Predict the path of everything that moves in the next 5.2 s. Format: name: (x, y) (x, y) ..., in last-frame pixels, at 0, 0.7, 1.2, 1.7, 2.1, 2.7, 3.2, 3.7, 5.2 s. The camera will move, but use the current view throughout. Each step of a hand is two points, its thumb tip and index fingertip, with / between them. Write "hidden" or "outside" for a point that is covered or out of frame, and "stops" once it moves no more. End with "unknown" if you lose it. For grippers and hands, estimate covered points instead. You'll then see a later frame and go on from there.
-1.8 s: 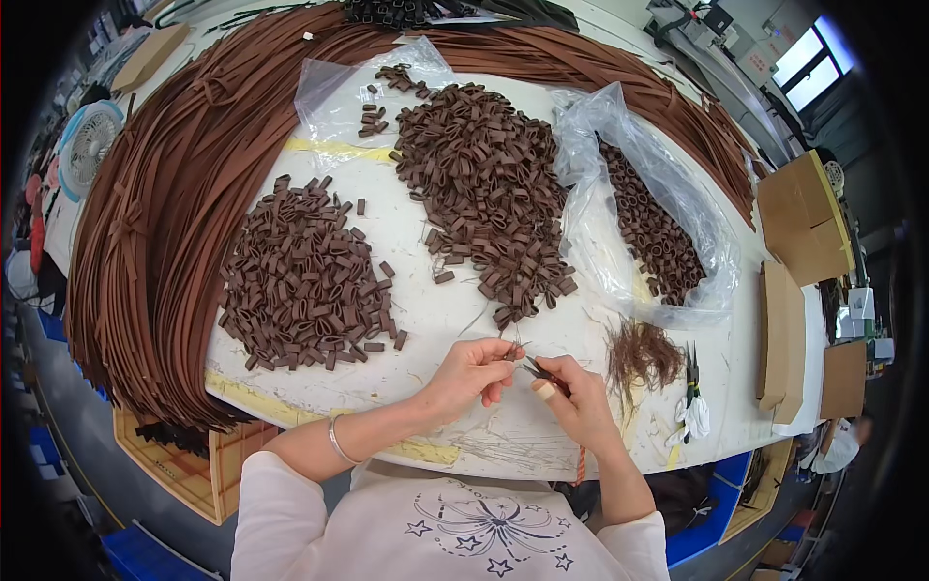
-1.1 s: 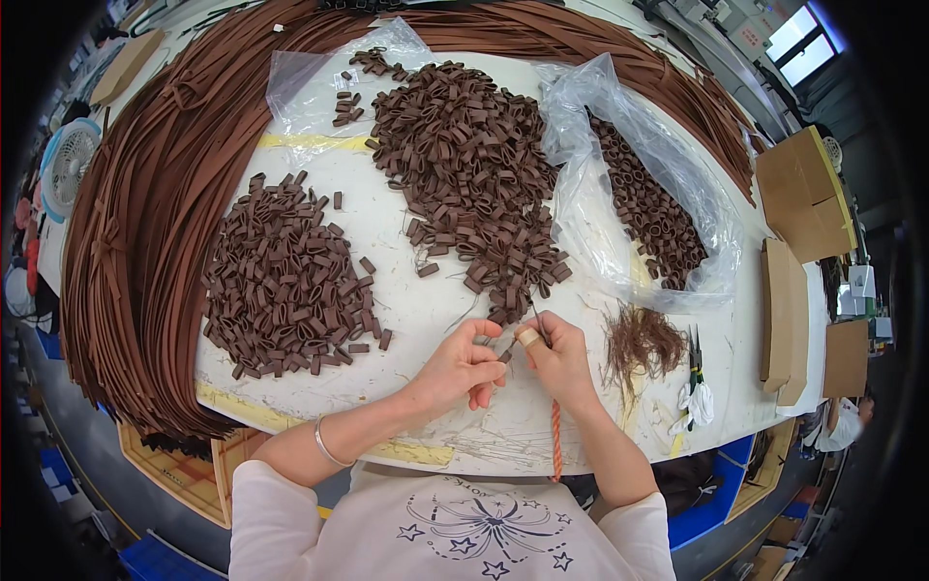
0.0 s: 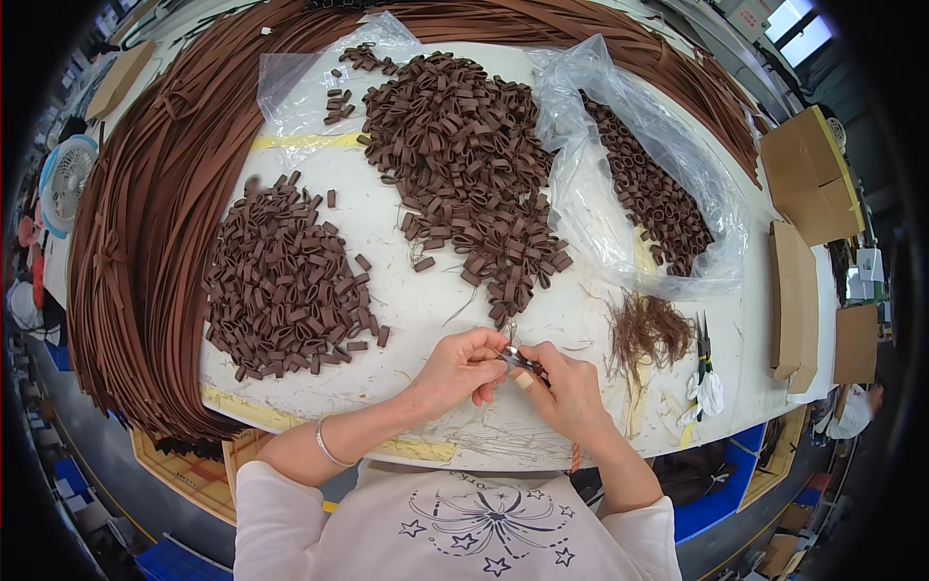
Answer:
thread snips with orange cord: (527, 365) (524, 361) (532, 373) (531, 371) (530, 371) (535, 369) (530, 368) (534, 362) (555, 395)
small brown strap loop: (502, 354) (504, 353) (507, 360) (508, 360) (507, 362) (500, 358) (500, 359) (495, 339) (529, 374)
left hand: (503, 366)/(510, 354) (498, 362)/(505, 342) (499, 369)/(510, 351) (500, 367)/(513, 352) (502, 369)/(514, 356) (492, 362)/(504, 355) (493, 359)/(507, 355) (480, 324)/(499, 352) (520, 376)/(529, 366)
right hand: (518, 372)/(528, 355) (526, 372)/(532, 367) (527, 363)/(524, 369) (531, 362)/(533, 371) (530, 364)/(529, 373) (521, 383)/(537, 367) (522, 376)/(534, 366) (520, 374)/(535, 351) (548, 408)/(552, 388)

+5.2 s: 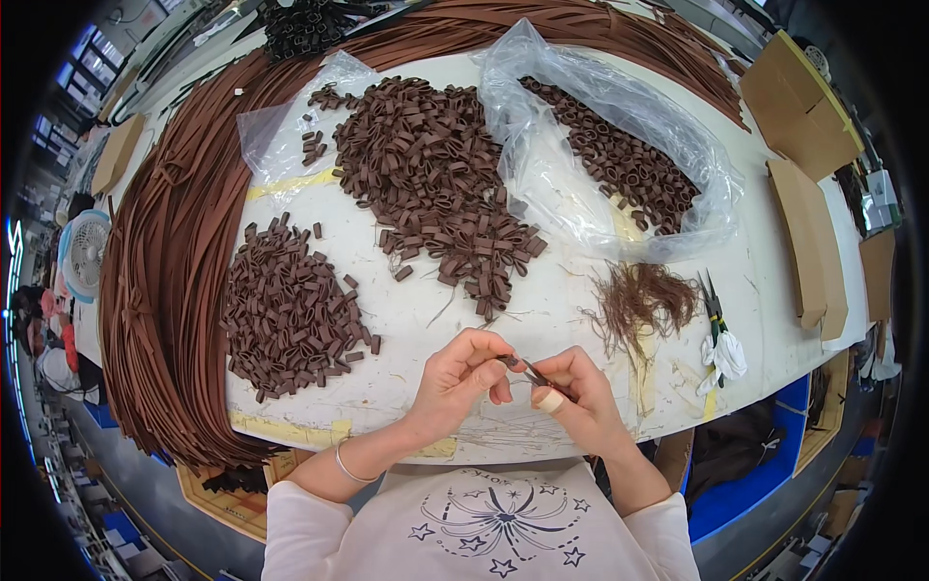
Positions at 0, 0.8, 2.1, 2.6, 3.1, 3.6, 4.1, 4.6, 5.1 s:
thread snips with orange cord: (541, 379) (573, 368) (684, 325) (691, 314) (634, 332) (534, 325) (510, 371) (502, 359) (497, 357)
small brown strap loop: (507, 360) (540, 362) hidden hidden hidden hidden hidden hidden hidden
small brown strap loop: hidden hidden hidden hidden hidden (484, 301) (463, 356) (473, 353) (470, 353)
left hand: (497, 363)/(506, 352) (531, 368)/(537, 356) (576, 308)/(566, 298) (610, 301)/(622, 279) (497, 253)/(496, 249) (488, 305)/(472, 297) (463, 365)/(479, 355) (472, 366)/(488, 348) (471, 364)/(483, 346)
right hand: (535, 392)/(539, 372) (570, 381)/(574, 362) (667, 320)/(675, 311) (679, 303)/(683, 294) (619, 343)/(620, 309) (532, 337)/(529, 302) (503, 380)/(514, 356) (496, 369)/(509, 353) (490, 365)/(503, 352)

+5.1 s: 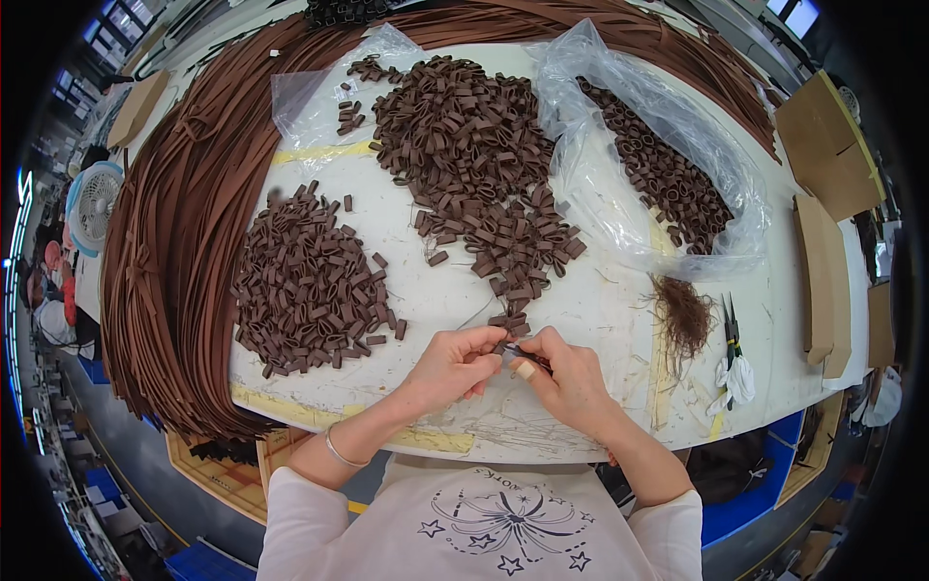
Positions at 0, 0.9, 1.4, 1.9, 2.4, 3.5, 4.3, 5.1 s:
thread snips with orange cord: (525, 356) (523, 353) (529, 361) (533, 370) (554, 356) (564, 385) (639, 381) (654, 332)
small brown strap loop: (498, 349) (500, 350) (502, 355) (501, 360) (490, 390) (535, 370) (526, 368) hidden
left hand: (497, 359)/(511, 342) (496, 360)/(508, 335) (497, 365)/(511, 347) (493, 370)/(505, 355) (470, 359)/(477, 345) (524, 367)/(538, 361) (517, 355)/(536, 348) (449, 332)/(438, 324)
right hand: (518, 363)/(532, 351) (525, 362)/(532, 356) (523, 360)/(529, 362) (523, 365)/(532, 367) (547, 359)/(549, 346) (554, 397)/(567, 377) (627, 375)/(623, 345) (643, 322)/(650, 325)

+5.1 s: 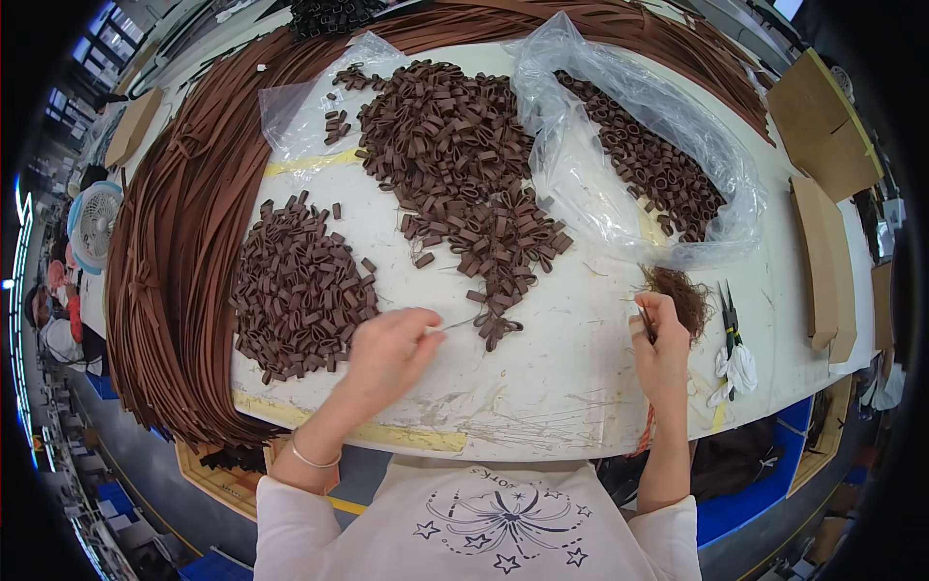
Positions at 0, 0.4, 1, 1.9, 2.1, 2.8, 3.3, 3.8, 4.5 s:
thread snips with orange cord: (647, 324) (594, 331) (512, 371) (500, 366) (515, 362) (511, 371) (512, 370) (514, 375) (542, 368)
small brown strap loop: hidden (486, 335) (481, 361) (482, 366) (485, 363) (488, 364) (487, 364) (490, 370) (479, 363)
left hand: (438, 332)/(427, 325) (494, 344)/(490, 335) (482, 370)/(488, 366) (484, 376)/(493, 369) (484, 374)/(495, 366) (486, 375)/(496, 367) (487, 372)/(495, 364) (479, 376)/(491, 336) (470, 370)/(472, 322)
right hand: (636, 314)/(643, 317) (585, 336)/(586, 326) (511, 380)/(521, 365) (508, 380)/(513, 358) (511, 379)/(521, 356) (509, 384)/(520, 368) (513, 381)/(521, 367) (511, 368)/(508, 375) (530, 377)/(533, 360)

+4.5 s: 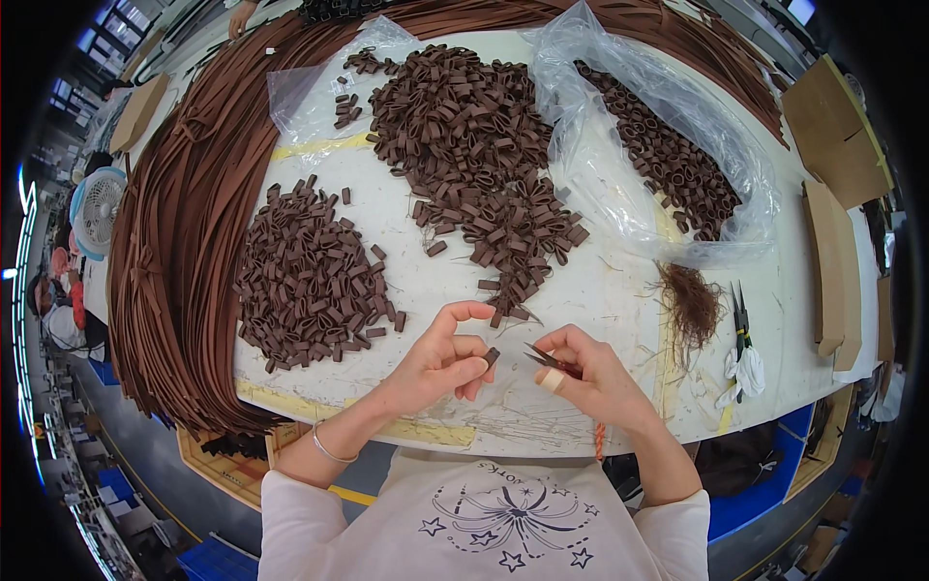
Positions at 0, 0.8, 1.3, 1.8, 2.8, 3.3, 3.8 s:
thread snips with orange cord: (555, 363) (551, 354) (507, 366) (497, 367) (528, 348) (529, 365) (539, 372)
small brown strap loop: (491, 356) (409, 277) stops
small brown strap loop: (497, 326) (492, 324) (473, 359) (473, 364) (482, 349) (493, 362) (509, 374)
left hand: (481, 363)/(484, 314) (494, 330)/(482, 326) (474, 368)/(461, 365) (475, 371)/(462, 363) (483, 360)/(475, 359) (487, 352)/(493, 370) (506, 365)/(504, 382)
right hand: (542, 372)/(545, 355) (542, 365)/(552, 345) (506, 380)/(518, 362) (504, 381)/(514, 367) (518, 363)/(529, 348) (518, 378)/(527, 359) (533, 385)/(541, 367)

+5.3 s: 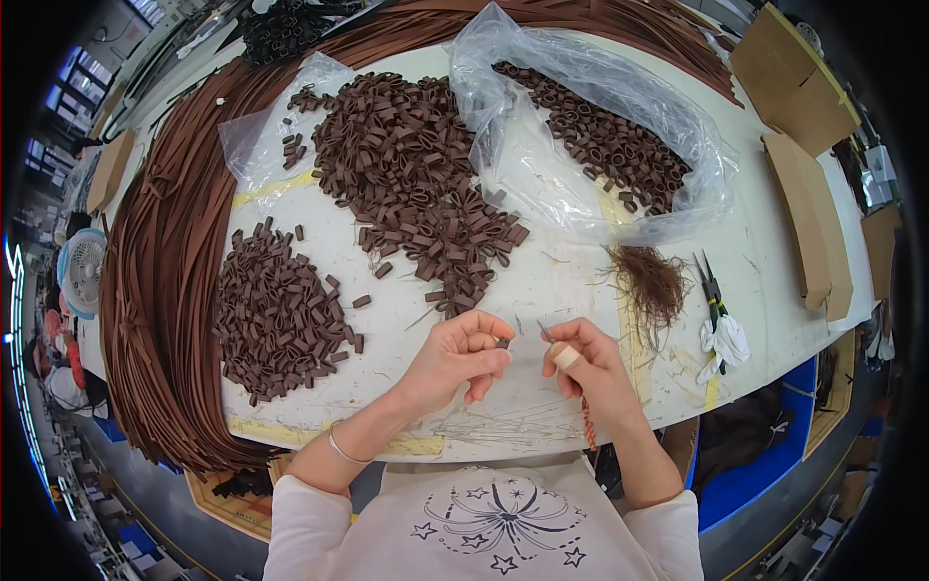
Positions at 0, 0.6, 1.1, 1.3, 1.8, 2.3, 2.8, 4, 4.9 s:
thread snips with orange cord: (553, 343) (591, 337) (525, 350) (533, 350) (518, 325) (561, 344) (533, 351) (532, 337) (493, 398)
small brown strap loop: (502, 344) (488, 340) (495, 347) (495, 346) (329, 297) hidden hidden hidden hidden
small brown strap loop: (383, 270) (383, 270) (383, 270) (383, 270) (383, 270) (383, 263) (381, 221) hidden (446, 394)
left hand: (505, 356)/(509, 340) (475, 329)/(499, 320) (484, 336)/(508, 328) (481, 337)/(505, 330) (323, 303)/(320, 299) (393, 285)/(391, 274) (379, 227)/(372, 221) unknown
right hand: (550, 353)/(544, 345) (568, 349)/(585, 317) (520, 359)/(531, 342) (522, 358)/(533, 342) (527, 340)/(538, 325) (562, 358)/(571, 336) (531, 365)/(538, 342) (520, 349)/(533, 321) (485, 408)/(492, 388)

